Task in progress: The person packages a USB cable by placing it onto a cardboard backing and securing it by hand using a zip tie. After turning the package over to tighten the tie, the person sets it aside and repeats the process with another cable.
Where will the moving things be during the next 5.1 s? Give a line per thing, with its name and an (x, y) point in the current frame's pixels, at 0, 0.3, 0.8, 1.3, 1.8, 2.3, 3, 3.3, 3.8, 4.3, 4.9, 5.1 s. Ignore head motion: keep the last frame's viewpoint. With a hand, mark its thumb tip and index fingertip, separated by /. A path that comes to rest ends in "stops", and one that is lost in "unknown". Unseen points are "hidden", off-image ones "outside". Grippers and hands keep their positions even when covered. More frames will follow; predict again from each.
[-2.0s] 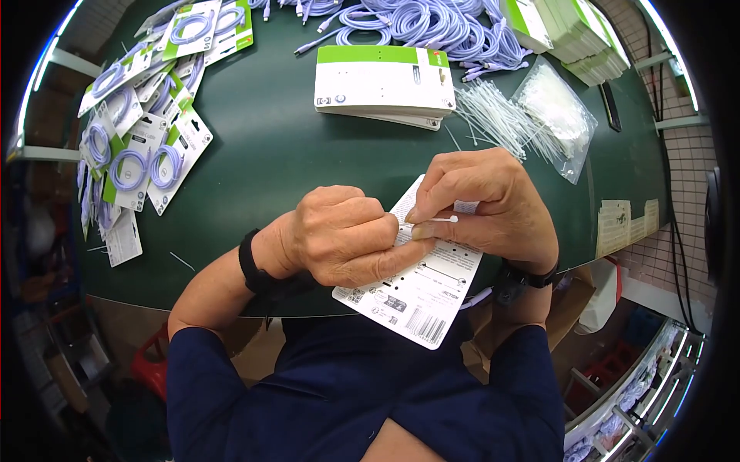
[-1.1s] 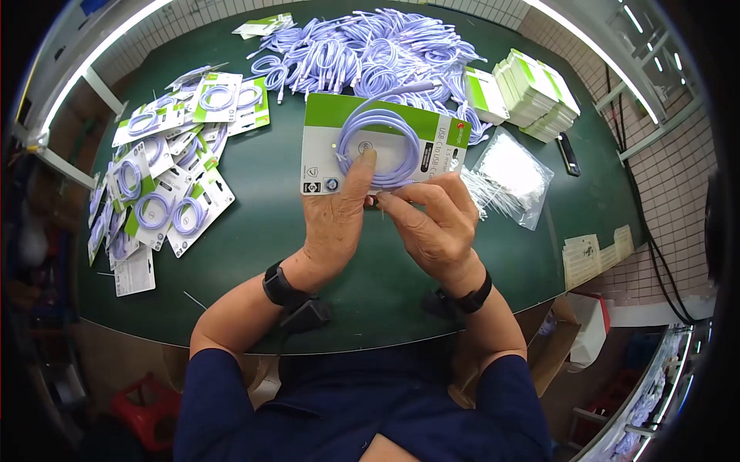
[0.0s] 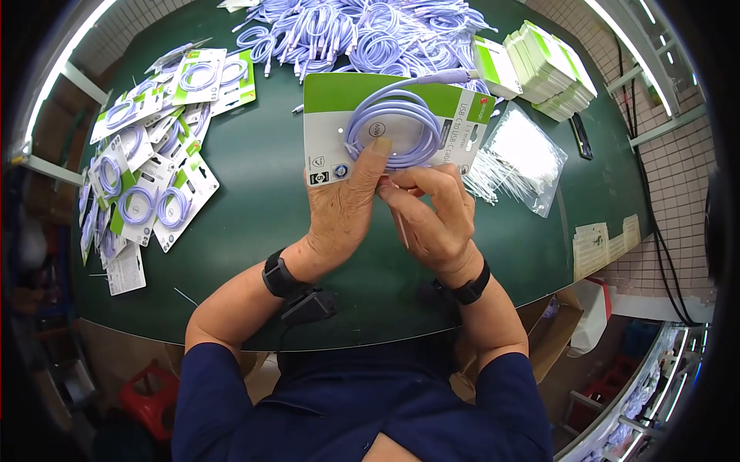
green and white backing card: (395, 127) (396, 134) (401, 136) (403, 134) (403, 130) (401, 126) (400, 126) (399, 129) (411, 135) (414, 135) stops
coiled lavender USB cable: (393, 129) (396, 133) (404, 135) (411, 137) (408, 133) (406, 131) (402, 131) (401, 131) (414, 139) (415, 139) (422, 147) (420, 145)
white zip tie: (400, 222) (400, 214) (406, 203) (412, 207) (410, 210) (418, 210) (415, 212) (413, 206) (416, 198) (415, 168) (415, 190) (414, 191)
left hand: (382, 142)/(369, 116) (383, 146)/(371, 112) (381, 149)/(385, 134) (388, 152)/(380, 119) (396, 141)/(387, 99) (394, 134)/(401, 103) (395, 138)/(385, 98) (383, 145)/(374, 112) (395, 147)/(395, 138) (400, 151)/(402, 140) (404, 153)/(404, 138) (401, 152)/(401, 133)
right hand: (387, 191)/(388, 189) (390, 187)/(393, 175) (406, 184)/(409, 174) (401, 182)/(415, 178) (391, 190)/(407, 186) (393, 194)/(414, 194) (387, 203)/(410, 200) (390, 200)/(411, 194) (394, 200)/(417, 192) (422, 169)/(431, 158) (422, 199)/(418, 196) (420, 204)/(424, 203)

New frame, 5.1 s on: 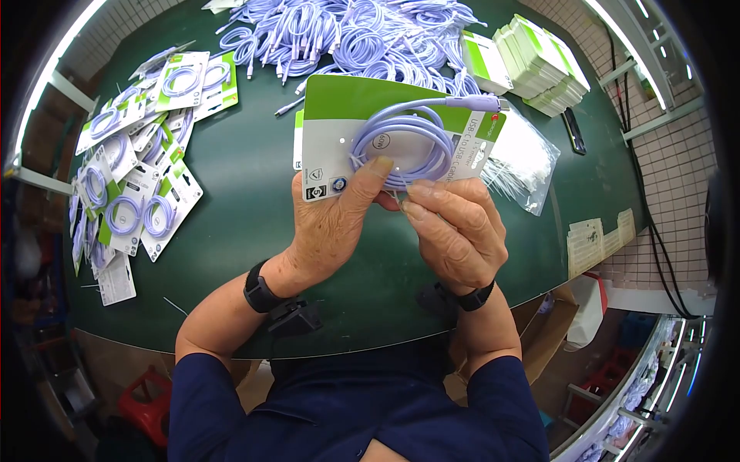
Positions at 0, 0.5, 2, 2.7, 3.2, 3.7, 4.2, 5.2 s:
green and white backing card: (399, 139) (399, 140) (415, 153) (436, 187) (438, 185) (428, 180) (422, 178) (427, 183)
coiled lavender USB cable: (402, 148) (403, 149) (411, 160) (429, 195) (439, 201) (437, 196) (435, 195) (424, 196)
white zip tie: (397, 198) (400, 202) (403, 200) (419, 229) (416, 230) (417, 229) (420, 219) (431, 152)
left hand: (381, 156)/(382, 136) (383, 157)/(385, 139) (386, 163)/(390, 137) (412, 198)/(412, 161) (419, 208)/(419, 177) (419, 204)/(419, 184) (418, 204)/(417, 184) (410, 196)/(414, 160)
right hand: (404, 211)/(407, 211) (409, 203)/(415, 203) (492, 139)/(492, 121) (479, 192)/(437, 164) (437, 197)/(414, 184) (461, 183)/(422, 170) (453, 160)/(435, 163) (441, 152)/(460, 156)

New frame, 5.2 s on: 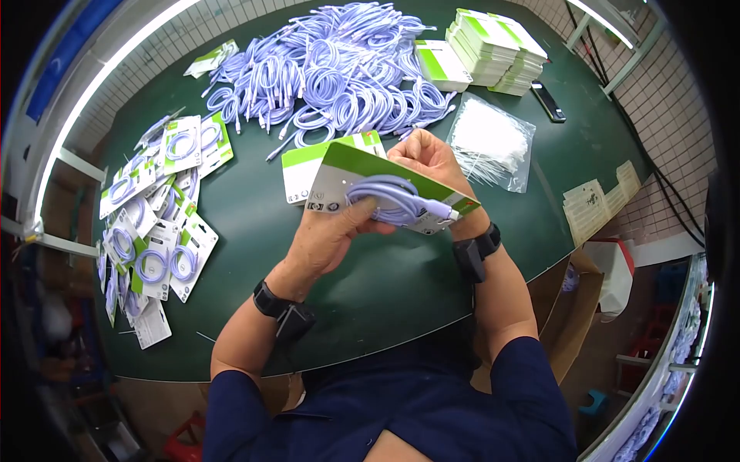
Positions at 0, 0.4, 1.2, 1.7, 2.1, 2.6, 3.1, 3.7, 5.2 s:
green and white backing card: (387, 188) (372, 210) (345, 179) (343, 232) (340, 231) (335, 231) (338, 231) (348, 228) (390, 238)
coiled lavender USB cable: (387, 200) (366, 223) (337, 187) (331, 241) (336, 237) (339, 238) (340, 238) (339, 238) (379, 245)
left hand: (373, 202)/(374, 172) (365, 209)/(364, 198) (310, 202)/(292, 167) (324, 248)/(318, 207) (326, 237)/(325, 215) (323, 234)/(327, 225) (324, 234)/(325, 228) (321, 243)/(321, 235) (361, 248)/(363, 241)
right hand: (395, 160)/(415, 158) (420, 158)/(446, 156) (388, 180)/(392, 155) (366, 232)/(363, 203) (352, 229)/(346, 217) (348, 224)/(348, 216) (348, 227)/(348, 218) (367, 200)/(368, 192) (402, 172)/(392, 158)

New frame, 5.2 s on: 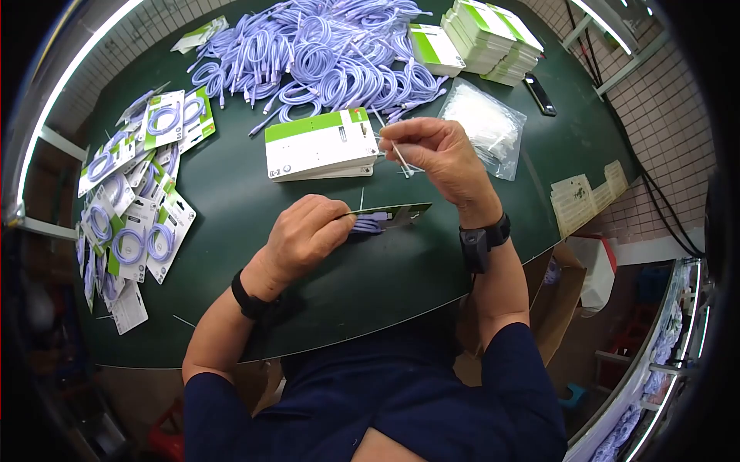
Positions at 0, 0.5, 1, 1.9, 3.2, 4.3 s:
white zip tie: (400, 157) (398, 172) (384, 171) (369, 187) (368, 188) (367, 225)
right hand: (392, 146)/(382, 132) (390, 149)/(385, 157) (383, 155)/(380, 157) (368, 173)/(367, 175) (364, 184)/(365, 184) (375, 183)/(368, 176)

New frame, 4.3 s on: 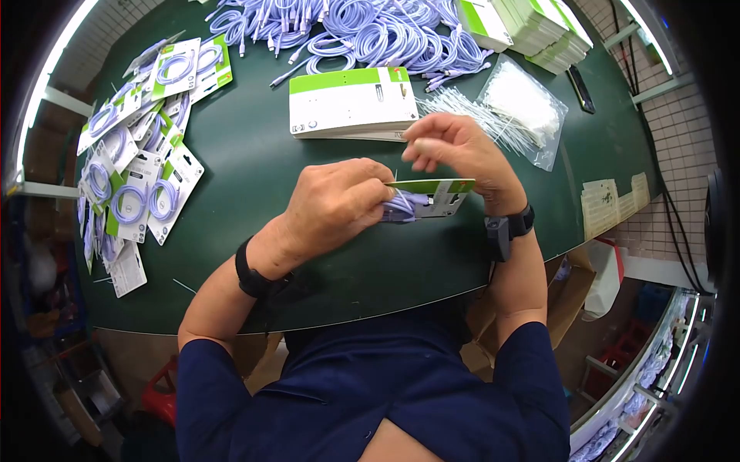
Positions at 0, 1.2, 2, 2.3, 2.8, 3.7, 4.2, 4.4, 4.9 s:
green and white backing card: (414, 198) (379, 206) (379, 207) (380, 209) (377, 202) (373, 191) stops
coiled lavender USB cable: (397, 206) (376, 200) (377, 204) (378, 205) (374, 200) (366, 193) stops
white zip tie: (404, 200) (381, 150) (374, 152) (373, 152) (383, 174) (372, 190) (376, 186) (379, 182) (378, 174)
left hand: (379, 199)/(383, 194) (360, 181)/(364, 169) (361, 188)/(366, 178) (363, 190)/(367, 178) (358, 185)/(359, 174) (350, 175)/(367, 157) stops
right hand: (416, 152)/(407, 143) (369, 161)/(378, 153) (370, 151)/(376, 147) (372, 148)/(376, 145) (372, 162)/(366, 152) (382, 198)/(368, 186) (387, 203)/(376, 198) (388, 198)/(379, 194) (384, 189)/(377, 192)

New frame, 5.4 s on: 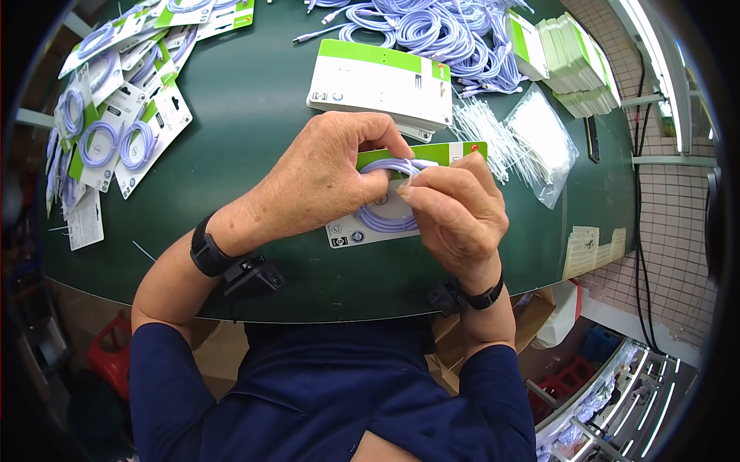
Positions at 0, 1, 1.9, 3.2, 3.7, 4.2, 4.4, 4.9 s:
green and white backing card: (400, 194) (424, 199) (426, 203) (445, 190) (431, 118) (423, 129) (413, 134) (405, 138)
coiled lavender USB cable: (392, 195) (400, 202) (399, 203) (414, 200) (409, 143) (405, 149) (398, 162) (391, 162)
white zip tie: hidden (410, 235) (409, 238) (434, 223) hidden hidden hidden hidden
left hand: (382, 173)/(400, 159) (384, 173)/(408, 155) (384, 176)/(404, 163) (410, 184)/(415, 157) (390, 113)/(393, 84) (408, 124)/(412, 97) (420, 151)/(426, 124) (413, 146)/(409, 118)
right hand: (410, 189)/(410, 192) (426, 190)/(420, 158) (458, 182)/(417, 157) (434, 149)/(440, 143) (437, 148)/(422, 123) (426, 150)/(411, 129) (427, 157)/(409, 133) (414, 159)/(405, 135)

